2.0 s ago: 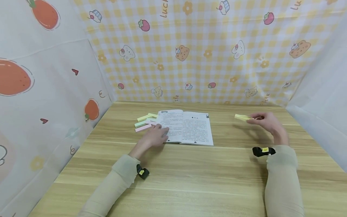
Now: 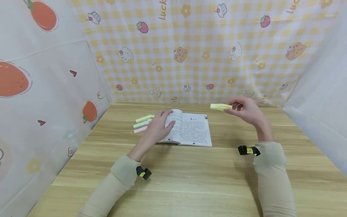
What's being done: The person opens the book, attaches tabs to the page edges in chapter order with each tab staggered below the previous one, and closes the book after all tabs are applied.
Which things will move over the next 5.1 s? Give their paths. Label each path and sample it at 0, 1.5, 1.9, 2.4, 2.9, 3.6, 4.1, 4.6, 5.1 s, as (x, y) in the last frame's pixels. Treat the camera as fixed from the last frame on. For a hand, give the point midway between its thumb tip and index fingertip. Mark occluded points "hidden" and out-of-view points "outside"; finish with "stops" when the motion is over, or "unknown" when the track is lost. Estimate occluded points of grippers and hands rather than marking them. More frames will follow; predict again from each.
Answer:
yellow sticky tab pad: (220, 107) (196, 114) (194, 116) (194, 116) (193, 118) (192, 119) (191, 119) (188, 117) (179, 113)
left hand: (172, 116) (189, 116) (189, 118) (188, 119) (189, 120) (188, 121) (186, 121) (182, 118) (174, 113)
right hand: (225, 108) (201, 116) (199, 117) (198, 117) (197, 115) (196, 116) (197, 114) stops

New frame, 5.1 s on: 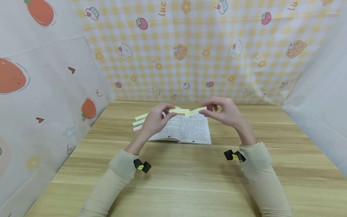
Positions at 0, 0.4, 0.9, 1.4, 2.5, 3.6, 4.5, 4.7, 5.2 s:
yellow sticky tab pad: (179, 112) (173, 109) (165, 107) (159, 106) (153, 112) (144, 123) (141, 131) (140, 132) (139, 134)
left hand: (174, 111) (167, 109) (159, 106) (153, 106) (146, 112) (137, 123) (135, 131) (134, 132) (132, 136)

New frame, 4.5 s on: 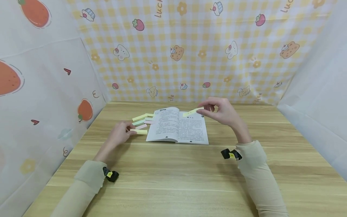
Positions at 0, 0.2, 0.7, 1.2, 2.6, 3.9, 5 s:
single yellow sticky tab: (193, 112) (193, 112) (193, 112) (193, 112) (194, 112) (196, 111) (201, 115)
left hand: (133, 132) (132, 133) (130, 137) (129, 137) (135, 117) (154, 114) (171, 119)
right hand: (197, 111) (197, 111) (197, 111) (197, 111) (198, 111) (200, 110) (204, 114)

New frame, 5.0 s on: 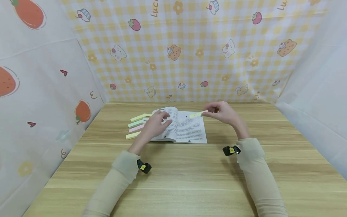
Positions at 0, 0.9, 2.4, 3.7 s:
single yellow sticky tab: (198, 115) (202, 117) (207, 126) (208, 128)
left hand: (169, 119) (182, 124) (196, 128) (199, 130)
right hand: (201, 114) (204, 117) (209, 125) (211, 128)

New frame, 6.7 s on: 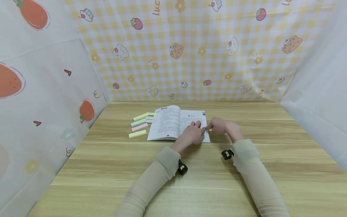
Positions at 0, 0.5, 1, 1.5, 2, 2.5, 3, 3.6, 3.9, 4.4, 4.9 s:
left hand: (204, 131) (204, 131) (203, 132) (202, 134) (199, 128) (193, 122) (191, 121) (186, 121) (183, 122) (176, 122) (172, 122)

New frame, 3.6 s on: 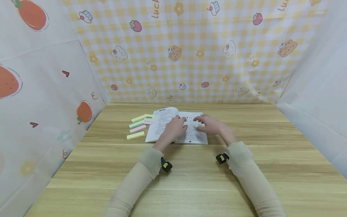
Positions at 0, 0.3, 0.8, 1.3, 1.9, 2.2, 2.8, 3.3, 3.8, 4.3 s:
left hand: (185, 123) (181, 123) (174, 123) (171, 124) (165, 126) (161, 127) (153, 130) (150, 134) stops
right hand: (193, 125) (190, 125) (184, 127) (178, 131) (173, 135) (172, 135) stops

